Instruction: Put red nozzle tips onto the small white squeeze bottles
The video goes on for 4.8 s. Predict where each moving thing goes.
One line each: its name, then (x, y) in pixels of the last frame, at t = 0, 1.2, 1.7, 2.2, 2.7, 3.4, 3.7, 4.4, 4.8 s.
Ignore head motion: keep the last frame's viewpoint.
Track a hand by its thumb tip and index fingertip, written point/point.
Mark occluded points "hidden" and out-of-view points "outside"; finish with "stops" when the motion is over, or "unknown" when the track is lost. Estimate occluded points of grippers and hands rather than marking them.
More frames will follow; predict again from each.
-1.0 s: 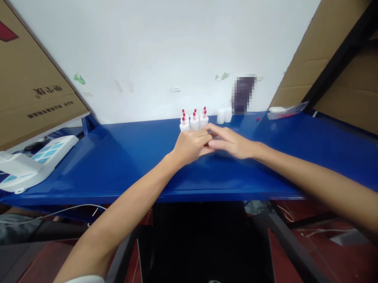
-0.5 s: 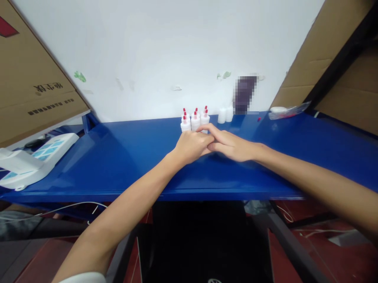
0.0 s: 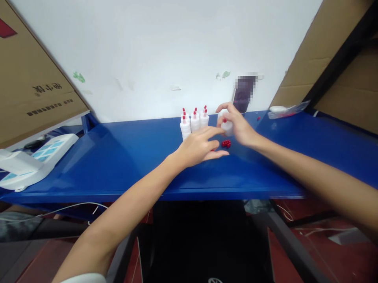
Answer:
small white squeeze bottle: (225, 123) hidden hidden hidden hidden hidden hidden (202, 138) (202, 138)
red nozzle tip: (224, 120) hidden hidden hidden hidden hidden hidden (201, 129) (201, 129)
left hand: (228, 155)/(212, 151) (213, 137)/(204, 142) (221, 146)/(208, 146) (222, 148)/(206, 145) (222, 148)/(206, 145) (222, 149)/(206, 146) (223, 150)/(207, 147) (228, 169)/(211, 163) (231, 165)/(222, 162)
right hand: (221, 115)/(218, 114) (212, 125)/(213, 130) (205, 153)/(204, 137) (209, 147)/(204, 139) (210, 148)/(204, 144) (209, 146)/(211, 145) (210, 145)/(207, 144) (221, 128)/(215, 126) (210, 127)/(215, 125)

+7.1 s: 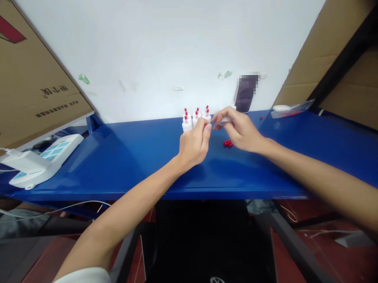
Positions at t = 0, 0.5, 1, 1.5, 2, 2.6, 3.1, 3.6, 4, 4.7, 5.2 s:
small white squeeze bottle: hidden hidden hidden (211, 138) (209, 135) (206, 139) (197, 130) stops
left hand: (210, 126)/(210, 129) (202, 122)/(205, 127) (206, 123)/(206, 125) (208, 125)/(209, 133) (208, 126)/(206, 134) (209, 125)/(207, 135) (185, 115)/(184, 129) (215, 144)/(211, 151) (232, 165)/(233, 161) (223, 151)/(229, 149) (220, 146)/(224, 147)
right hand: (224, 125)/(219, 125) (223, 127)/(210, 128) (218, 134)/(209, 138) (216, 139)/(205, 140) (215, 136)/(203, 127) (212, 137)/(199, 129) (216, 131)/(202, 122) (219, 123)/(210, 121) (211, 126)/(198, 119) (229, 110)/(224, 109) (234, 117)/(234, 108)

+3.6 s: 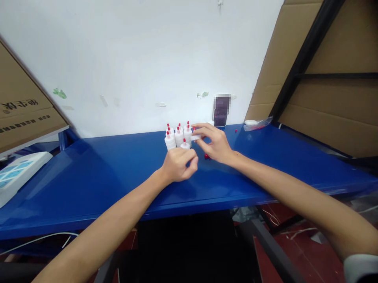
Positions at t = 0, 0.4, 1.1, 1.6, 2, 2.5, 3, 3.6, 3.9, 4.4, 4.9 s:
small white squeeze bottle: (209, 128) (209, 128) (209, 128) (209, 128) (213, 132) (212, 135) stops
left hand: (196, 158)/(193, 165) (212, 177)/(214, 173) (205, 164)/(210, 161) (202, 160)/(206, 159) (206, 161)/(210, 152) (209, 166)/(212, 153) (209, 166)/(211, 154) (209, 166)/(211, 154) (210, 166)/(211, 154) (210, 166)/(212, 155) (208, 164)/(212, 157)
right hand: (199, 138)/(191, 136) (191, 142)/(179, 135) (208, 126)/(204, 125) (214, 131)/(214, 123) (215, 125)/(215, 125) (214, 128)/(219, 126) stops

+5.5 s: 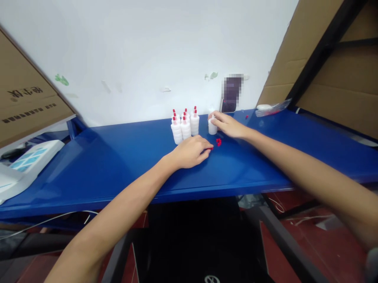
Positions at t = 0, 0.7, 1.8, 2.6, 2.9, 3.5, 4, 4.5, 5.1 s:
small white squeeze bottle: (213, 125) (220, 124) (223, 120) stops
red nozzle tip: (211, 149) (209, 150) (206, 152) (205, 152) (206, 153) (209, 151) (210, 153) (208, 152) (207, 155)
left hand: (211, 150)/(214, 151) (209, 150)/(212, 151) (207, 156)/(210, 153) (213, 154)/(203, 154) (213, 155)/(203, 155) (215, 155)/(204, 156) (218, 153)/(207, 151) (213, 153)/(209, 153) (213, 156)/(203, 153)
right hand: (211, 120)/(209, 122) (217, 127)/(214, 128) (219, 120)/(219, 124) stops

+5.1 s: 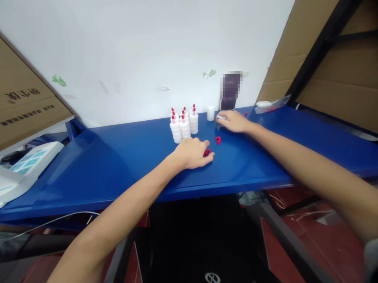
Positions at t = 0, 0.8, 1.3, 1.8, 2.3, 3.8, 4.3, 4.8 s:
small white squeeze bottle: (221, 119) (221, 118) (220, 117) (212, 126) (207, 134) (199, 131) hidden hidden
red nozzle tip: (207, 153) (207, 151) (205, 146) (203, 140) (201, 133) (194, 128) hidden hidden
left hand: (213, 154)/(202, 151) (215, 153)/(202, 154) (213, 148)/(201, 157) (202, 130)/(193, 142) (204, 136)/(197, 142) (214, 155)/(199, 161) (210, 144)/(198, 149) (208, 140)/(203, 139)
right hand: (217, 120)/(217, 123) (219, 120)/(215, 120) (218, 120)/(213, 120) (207, 130)/(202, 126) (203, 144)/(190, 126) (198, 135)/(201, 129) (202, 127)/(212, 136) (200, 134)/(201, 132)

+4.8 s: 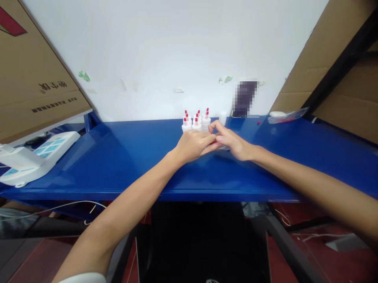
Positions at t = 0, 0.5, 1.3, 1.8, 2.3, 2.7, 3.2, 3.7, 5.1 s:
small white squeeze bottle: hidden hidden (220, 128) (219, 127) (218, 126) (217, 127) (211, 133) (208, 135) (225, 144)
red nozzle tip: hidden hidden hidden (224, 118) (217, 132) (216, 129) (214, 127) (209, 128) hidden
left hand: (220, 144)/(214, 143) (219, 147)/(212, 146) (220, 159)/(205, 160) (221, 159)/(206, 160) (222, 159)/(205, 161) (222, 159)/(205, 161) (222, 160)/(205, 161) (222, 160)/(205, 162) (217, 137)/(212, 143)
right hand: (214, 137)/(214, 136) (213, 143)/(214, 137) (217, 135)/(214, 125) (217, 132)/(212, 131) (216, 128)/(209, 116) (217, 128)/(208, 118) (210, 137)/(210, 126) (206, 136)/(210, 133) (217, 132)/(208, 130)

